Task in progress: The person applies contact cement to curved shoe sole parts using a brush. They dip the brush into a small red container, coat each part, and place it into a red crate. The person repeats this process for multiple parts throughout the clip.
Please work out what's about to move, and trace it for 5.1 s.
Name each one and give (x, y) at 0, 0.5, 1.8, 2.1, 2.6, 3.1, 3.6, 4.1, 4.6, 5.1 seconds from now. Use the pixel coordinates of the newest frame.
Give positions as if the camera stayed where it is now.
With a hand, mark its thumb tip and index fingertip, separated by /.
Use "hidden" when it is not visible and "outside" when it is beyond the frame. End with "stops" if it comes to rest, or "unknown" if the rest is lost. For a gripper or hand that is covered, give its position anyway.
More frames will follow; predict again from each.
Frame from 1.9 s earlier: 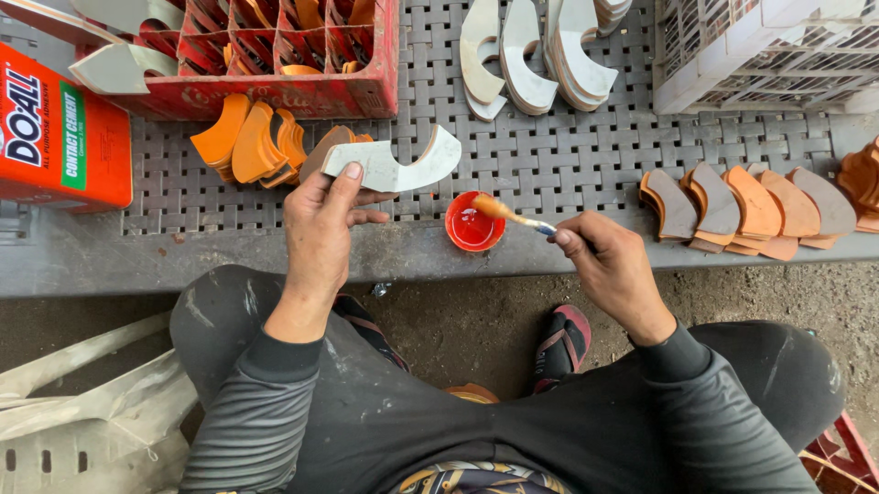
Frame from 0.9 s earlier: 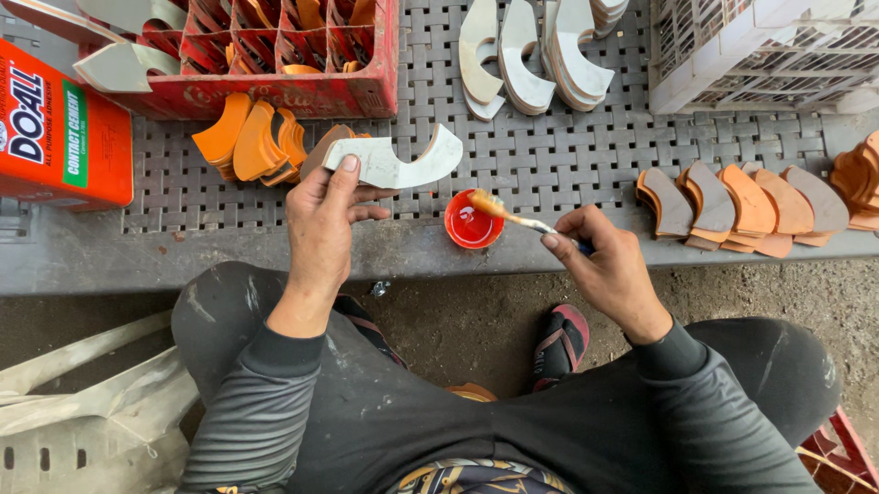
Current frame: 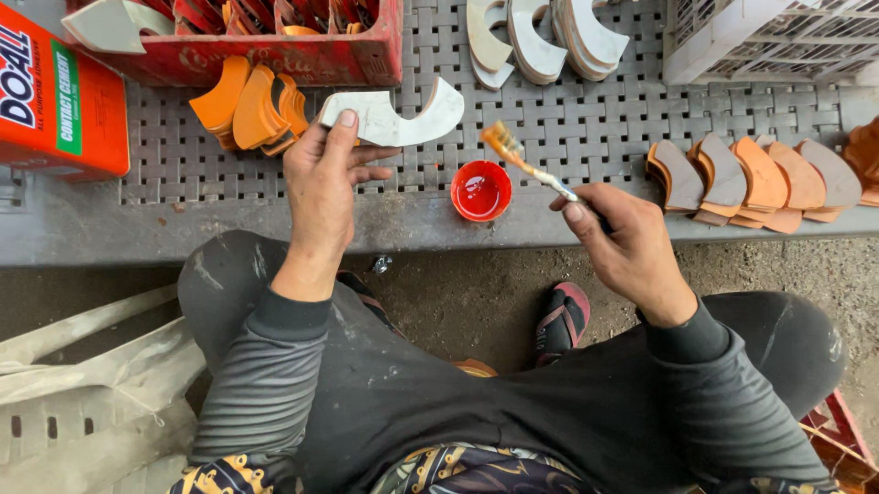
curved pale gray sole part: (396, 129) (405, 126) (453, 136) (459, 139) (464, 138) stops
glue-coated toothbrush: (545, 178) (608, 128) (510, 183) (558, 141) (569, 140) (567, 134) (568, 135) (554, 153) (585, 137) (576, 143)
left hand: (348, 114)/(367, 108) (354, 113)/(369, 92) (387, 137)/(410, 127) (390, 138)/(414, 131) (395, 137)/(421, 128) (395, 138)/(420, 130) (399, 136)/(425, 132) (405, 136)/(431, 130) (399, 133)/(426, 127) (397, 133)/(424, 125)
right hand: (566, 206)/(563, 198) (648, 189)/(623, 181) (545, 192)/(554, 186) (568, 172)/(578, 170) (573, 174)/(585, 172) (574, 166)/(586, 164) (576, 163)/(587, 162) (570, 174)/(582, 172) (588, 168)/(599, 167) (584, 175)/(596, 174)

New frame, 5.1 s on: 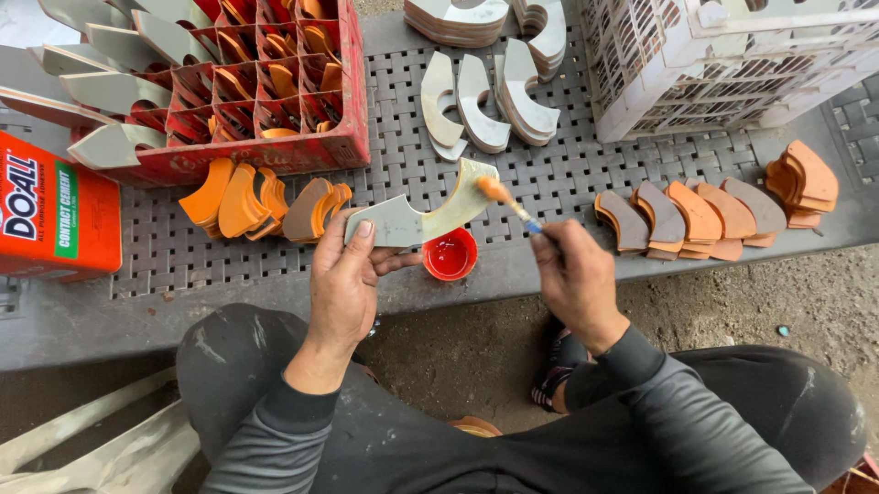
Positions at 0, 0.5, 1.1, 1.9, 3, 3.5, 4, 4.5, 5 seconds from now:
curved pale gray sole part: (424, 224) (421, 221) (421, 220) (414, 214) (421, 215) (424, 222) (415, 222) (401, 241) (323, 223)
glue-coated toothbrush: (521, 213) (483, 247) (460, 269) (490, 245) (512, 210) (537, 192) (515, 211) (540, 175) (469, 259)
left hand: (362, 223)/(386, 214) (359, 222)/(381, 213) (364, 224)/(384, 214) (358, 222)/(376, 208) (361, 222)/(380, 209) (360, 224)/(378, 212) (352, 225)/(372, 213) (332, 238)/(338, 202) (297, 259)/(329, 237)
right hand: (532, 239)/(542, 237) (497, 272)/(504, 267) (491, 281)/(494, 277) (512, 263)/(518, 262) (523, 234)/(534, 235) (542, 216)/(552, 215) (530, 234)/(537, 231) (547, 203)/(552, 204) (483, 272)/(497, 262)

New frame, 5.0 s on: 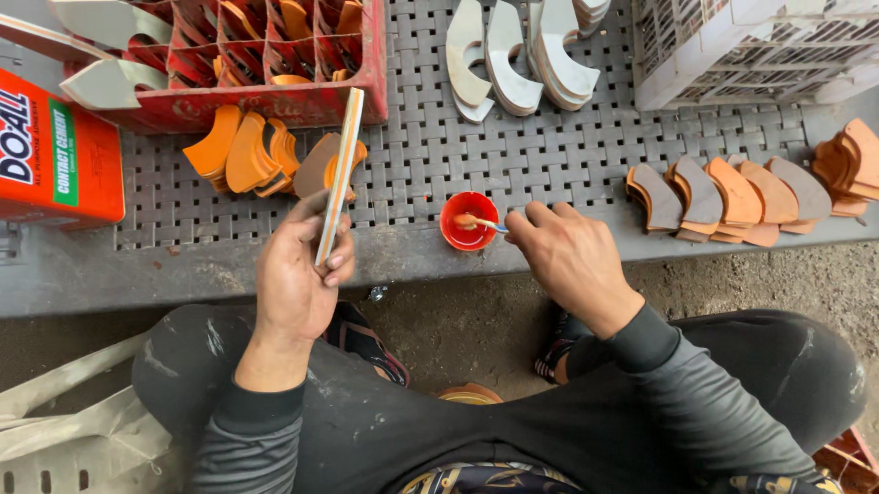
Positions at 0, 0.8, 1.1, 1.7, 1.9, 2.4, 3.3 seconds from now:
curved pale gray sole part: (341, 176) (340, 173) (342, 172) (344, 177) (346, 180) (346, 181) (357, 186)
glue-coated toothbrush: (494, 226) (528, 212) (528, 216) (527, 217) (532, 224) (528, 219) (524, 197)
left hand: (311, 213)/(346, 192) (346, 219)/(362, 219) (337, 213)/(356, 218) (338, 218)/(357, 225) (339, 218)/(358, 225) (342, 220)/(359, 226) (351, 223)/(365, 234)
right hand: (508, 241)/(524, 232) (551, 226)/(570, 227) (550, 231)/(554, 230) (553, 227)/(555, 227) (545, 240)/(560, 229) (552, 233)/(558, 222) (556, 213)/(557, 217)

